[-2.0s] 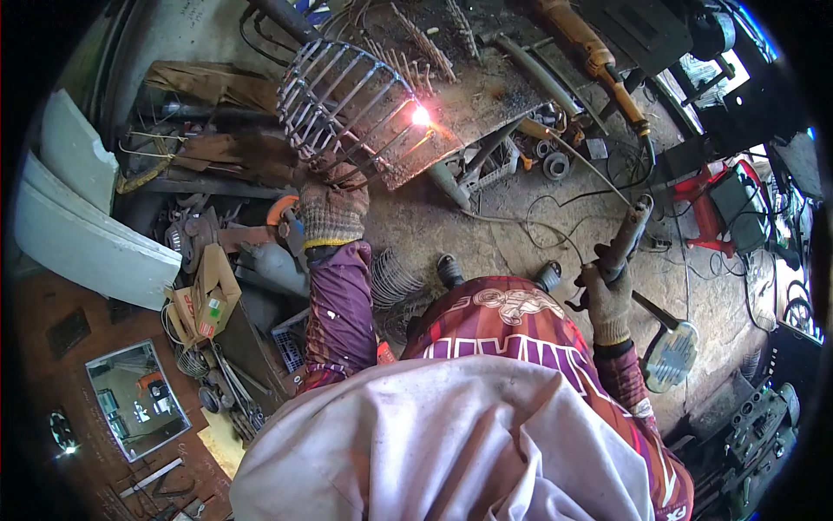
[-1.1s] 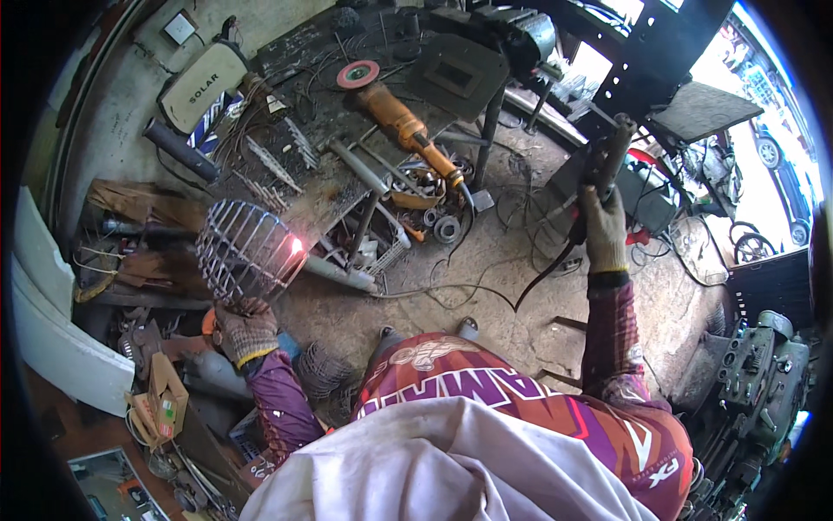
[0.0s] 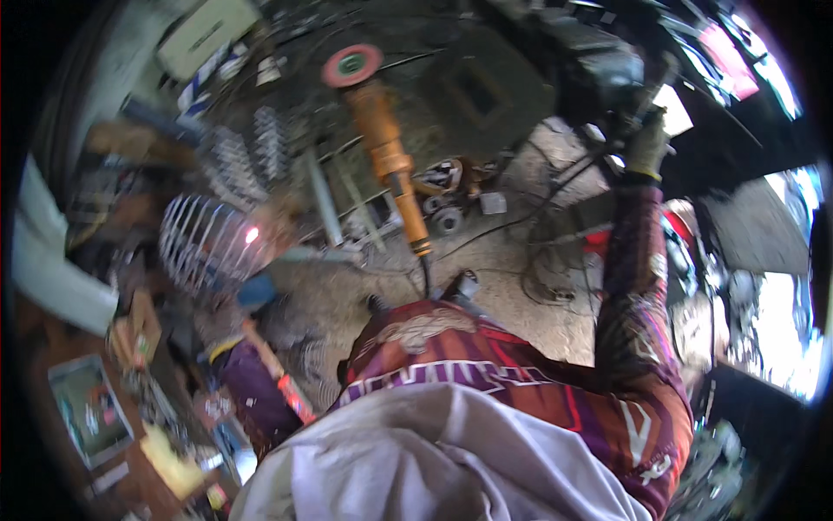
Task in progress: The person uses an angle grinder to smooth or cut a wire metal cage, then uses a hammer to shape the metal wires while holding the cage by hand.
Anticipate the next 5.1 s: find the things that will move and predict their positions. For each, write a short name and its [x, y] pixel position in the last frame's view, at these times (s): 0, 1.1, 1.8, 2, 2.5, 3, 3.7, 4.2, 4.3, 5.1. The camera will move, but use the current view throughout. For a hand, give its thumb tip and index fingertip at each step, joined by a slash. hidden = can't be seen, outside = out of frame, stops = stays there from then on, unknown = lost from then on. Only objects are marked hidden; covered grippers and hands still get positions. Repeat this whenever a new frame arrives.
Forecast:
dome-shaped wire metal cage: [208, 245] [212, 222] [246, 188] [245, 196] [249, 192] [224, 210] stops
orange angle grinder: [381, 141] [381, 141] [381, 141] [381, 141] [381, 141] [389, 143] [340, 183] [379, 200] [390, 197] [441, 262]
left hand: [190, 288]/[193, 274] [151, 269]/[163, 251] [180, 176]/[198, 170] [184, 181]/[197, 170] [194, 174]/[183, 182] [173, 235]/[161, 225] [372, 261]/[389, 222] [398, 285]/[423, 244] [408, 291]/[431, 249] [428, 341]/[429, 284]
right hand: [645, 114]/[653, 104] [578, 259]/[572, 253] [464, 331]/[465, 331] [476, 298]/[472, 303] [474, 191]/[461, 193] [427, 200]/[423, 208] [396, 309]/[424, 264] [394, 319]/[405, 284] [399, 315]/[408, 288] [453, 266]/[476, 225]

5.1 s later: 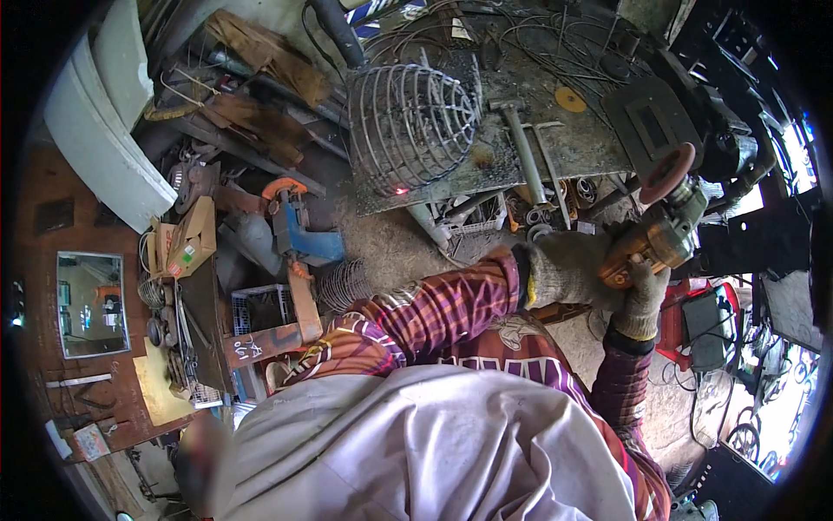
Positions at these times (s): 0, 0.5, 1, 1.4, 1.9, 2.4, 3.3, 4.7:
dome-shaped wire metal cage: [411, 128] [448, 131] [405, 120] [380, 150] [380, 159] [381, 163] [389, 169] [393, 169]
orange angle grinder: [648, 241] [572, 284] [518, 288] [469, 272] [447, 267] [440, 265] [392, 237] [398, 239]
left hand: [617, 308]/[612, 264] [398, 76]/[388, 81] [330, 111]/[364, 108] [316, 162]/[346, 154] [316, 168]/[344, 161] [318, 171]/[351, 169] [337, 176]/[367, 168] [339, 170]/[376, 166]
right hand: [628, 256]/[643, 230] [570, 291]/[607, 273] [504, 304]/[550, 280] [458, 310]/[502, 274] [444, 307]/[480, 274] [437, 306]/[476, 266] [414, 289]/[451, 253] [415, 292]/[456, 255]

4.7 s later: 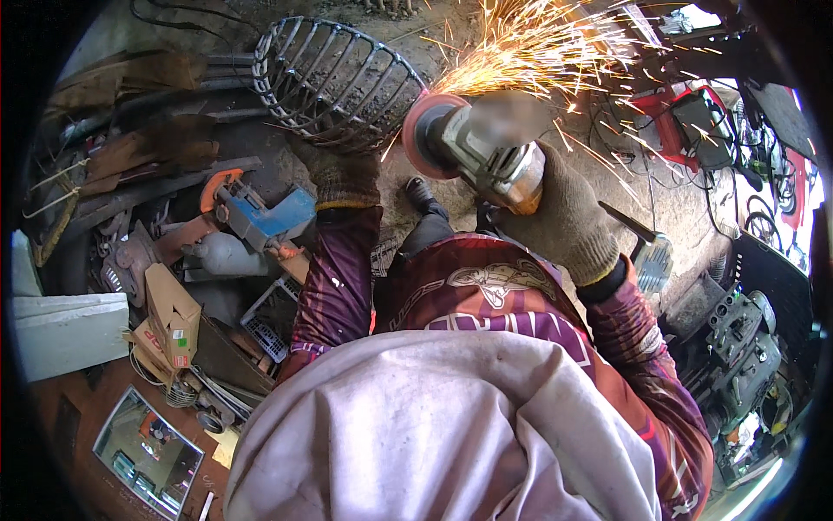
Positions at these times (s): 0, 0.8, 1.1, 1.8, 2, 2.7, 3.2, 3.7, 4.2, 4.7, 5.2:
orange angle grinder: [495, 159] [499, 133] [503, 132] [489, 119] [484, 112] [485, 123] [464, 114] [469, 105] [471, 94] [474, 92] [457, 74]
right hand: [495, 212]/[519, 141] [501, 190]/[526, 113] [508, 193]/[532, 115] [499, 181]/[523, 101] [493, 173]/[516, 90] [505, 184]/[523, 96] [485, 178]/[494, 100] [488, 173]/[505, 90] [496, 160]/[508, 72] [514, 154]/[509, 65] [494, 141]/[490, 46]

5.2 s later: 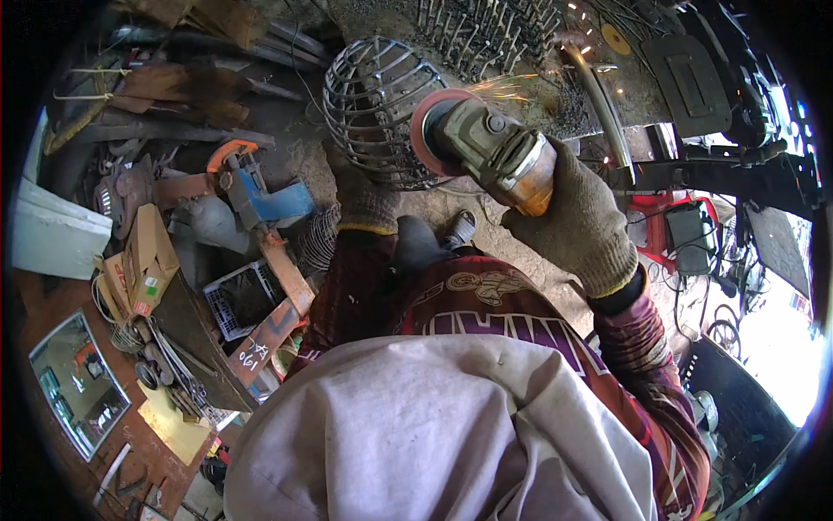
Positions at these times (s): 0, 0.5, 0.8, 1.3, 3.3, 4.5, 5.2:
orange angle grinder: [502, 156] [518, 199] [513, 224] [491, 216] [505, 169] [497, 150] [518, 162]
left hand: [333, 137]/[365, 111] [312, 135]/[354, 115] [305, 136]/[339, 114] [307, 137]/[347, 113] unknown
right hand: [511, 220]/[536, 142] [491, 258]/[540, 197] [490, 276]/[529, 223] [481, 266]/[516, 210] [506, 229]/[533, 159] [501, 212]/[518, 146] [522, 231]/[534, 163]

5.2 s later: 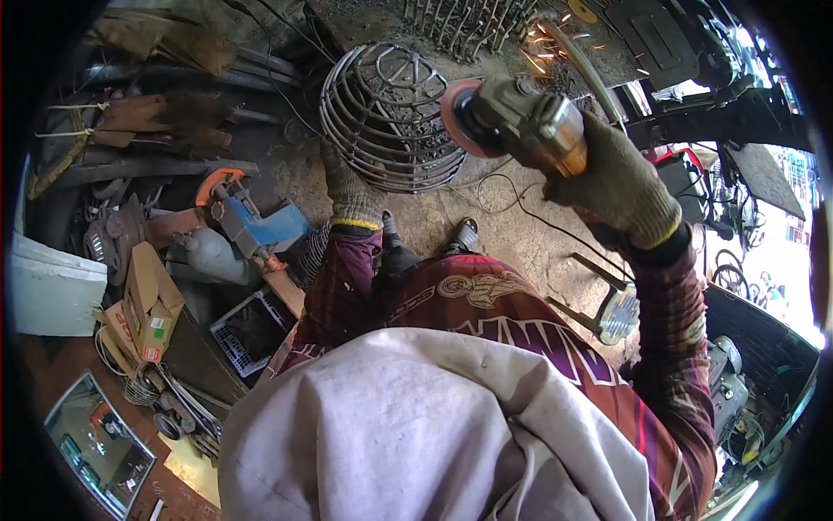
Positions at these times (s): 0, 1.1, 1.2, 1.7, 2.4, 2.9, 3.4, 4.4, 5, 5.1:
dome-shaped wire metal cage: [391, 117] [367, 94] [382, 72] [411, 57] [459, 64] [459, 64] [459, 64] [387, 71] [413, 62] [415, 54]
orange angle grinder: [534, 126] [579, 200] [585, 203] [608, 220] [649, 199] [671, 164] [653, 104] [605, 54] [611, 57] [615, 58]
left hand: [326, 139]/[351, 121] [280, 103]/[305, 89] [291, 66]/[317, 62] [345, 30]/[354, 38] [501, 205]/[489, 176] [624, 244]/[615, 206] [651, 188]/[635, 163] [347, 83]/[331, 89] [346, 65]/[363, 56] [346, 61]/[366, 50]
right hand: [549, 189]/[547, 126] [565, 243]/[576, 198] [572, 242]/[583, 202] [596, 253]/[607, 221] [641, 210]/[645, 185] [689, 153]/[681, 137] [675, 84]/[650, 74] [600, 60]/[604, 64] [610, 61]/[609, 57] [611, 61]/[613, 54]

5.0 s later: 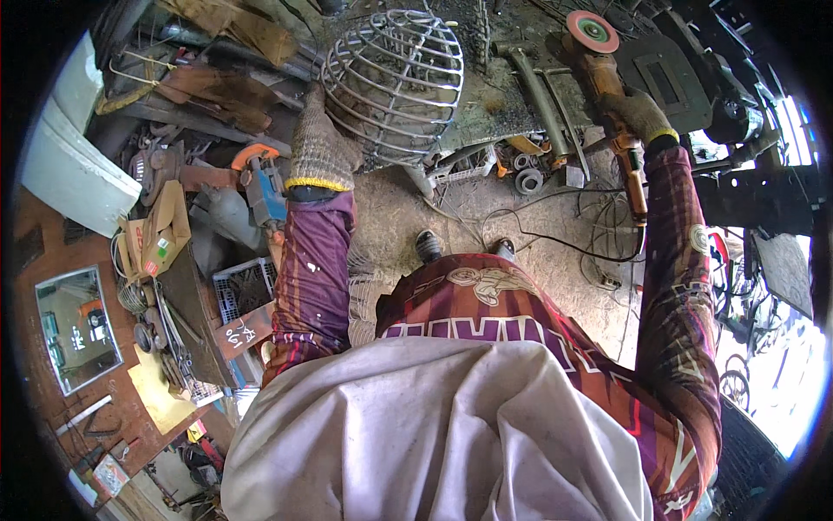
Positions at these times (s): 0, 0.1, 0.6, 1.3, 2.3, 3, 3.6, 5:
dome-shaped wire metal cage: [392, 86] [394, 79] [359, 81] [353, 112] [355, 120] [350, 118] [376, 120] [363, 110]
left hand: [315, 85]/[339, 77] [315, 81]/[339, 73] [280, 121]/[303, 104] [260, 156]/[289, 131] [261, 161]/[286, 139] [267, 149]/[291, 124] [289, 138]/[315, 115] [261, 151]/[297, 123]
right hand: [603, 101]/[610, 100] [603, 101]/[614, 96] [603, 124]/[630, 103] [565, 170]/[592, 142] [566, 143]/[577, 136] [563, 147]/[571, 134] stops

